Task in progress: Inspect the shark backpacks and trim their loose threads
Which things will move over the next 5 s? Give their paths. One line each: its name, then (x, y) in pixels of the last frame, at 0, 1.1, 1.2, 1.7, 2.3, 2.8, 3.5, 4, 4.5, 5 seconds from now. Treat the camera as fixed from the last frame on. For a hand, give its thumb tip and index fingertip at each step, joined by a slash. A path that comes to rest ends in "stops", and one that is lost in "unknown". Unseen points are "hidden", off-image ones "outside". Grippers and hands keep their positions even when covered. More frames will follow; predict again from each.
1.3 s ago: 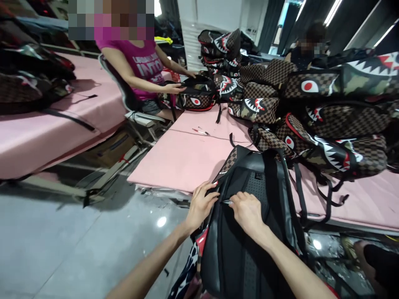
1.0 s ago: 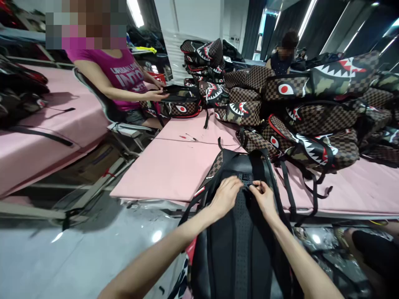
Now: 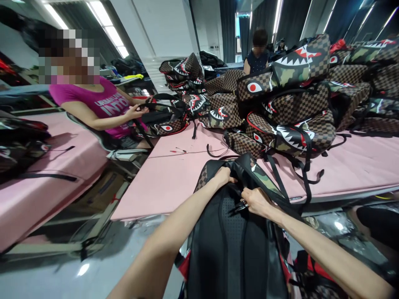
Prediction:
checkered shark backpack: (236, 233) (237, 230) (238, 228) (236, 229) (235, 227) (234, 235) (235, 234) (232, 229) (232, 224) (248, 207)
black thread snips: (239, 208) (250, 196) hidden hidden hidden (252, 214) (255, 210) outside (294, 282) outside
left hand: (235, 182)/(227, 180) (237, 188)/(239, 190) (234, 188)/(238, 190) (229, 187)/(232, 188) (225, 181)/(228, 176) (223, 206)/(225, 208) (222, 207)/(227, 207) (223, 194)/(227, 184) outside/(210, 267) (245, 245)/(246, 226)
right hand: (242, 201)/(243, 202) (254, 194)/(246, 190) (253, 187)/(250, 179) (241, 186)/(240, 185) (250, 176)/(248, 172) (252, 208)/(245, 208) (252, 210)/(245, 201) (385, 237)/(387, 223) (283, 268)/(278, 260) (397, 264)/(398, 245)

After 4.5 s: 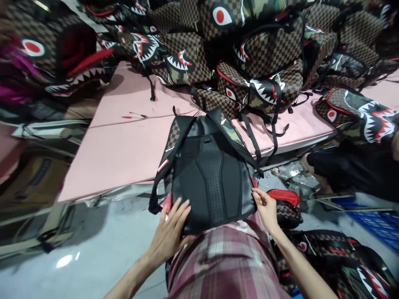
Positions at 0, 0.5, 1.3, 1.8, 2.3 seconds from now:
checkered shark backpack: (211, 173) (224, 153) (228, 156) (231, 153) (233, 156)
black thread snips: (262, 200) (340, 181) (242, 212) outside (243, 211)
left hand: (194, 231)/(194, 207) (223, 183)/(223, 169) (225, 202)/(227, 181) (225, 201)/(227, 188) (226, 202)/(228, 190)
right hand: (255, 194)/(251, 190) (330, 168)/(333, 158) (243, 203)/(238, 198) (383, 200)/(372, 189) (243, 207)/(241, 199)

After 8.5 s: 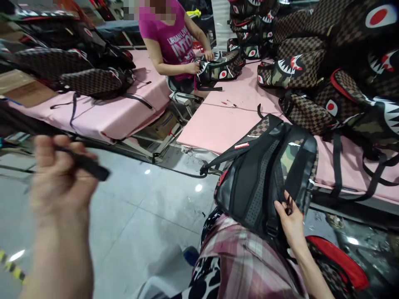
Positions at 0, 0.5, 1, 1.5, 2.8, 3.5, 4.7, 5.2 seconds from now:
black thread snips: (289, 205) (292, 207) (295, 213) hidden hidden hidden (387, 231) (327, 233)
left hand: (71, 154)/(55, 133) (202, 165)/(198, 152) (206, 165)/(206, 162) unknown

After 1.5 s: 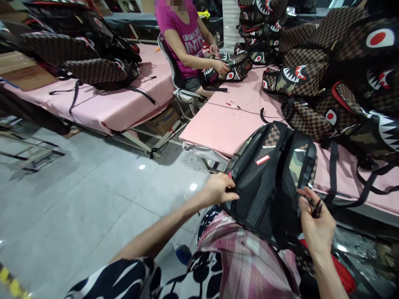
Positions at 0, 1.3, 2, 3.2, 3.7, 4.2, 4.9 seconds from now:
checkered shark backpack: hidden (267, 177) (268, 176) (263, 175) (267, 175) (268, 178) (315, 178)
black thread snips: hidden hidden hidden (376, 233) (321, 234) (329, 226) (249, 222)

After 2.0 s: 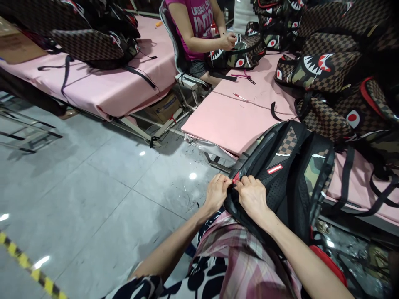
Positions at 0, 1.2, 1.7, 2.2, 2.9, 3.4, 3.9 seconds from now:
checkered shark backpack: (282, 184) (273, 180) (278, 180) (280, 185) (362, 210) (335, 196) (292, 197)
black thread snips: hidden outside (333, 251) (344, 245) (274, 260) (269, 233) hidden
left hand: (226, 177)/(227, 183) (233, 169)/(230, 169) unknown
right hand: (238, 186)/(239, 188) (374, 241)/(366, 235) (319, 239)/(316, 246) (331, 235)/(325, 237) (305, 242)/(297, 252) (281, 226)/(274, 225) (323, 227)/(321, 211)

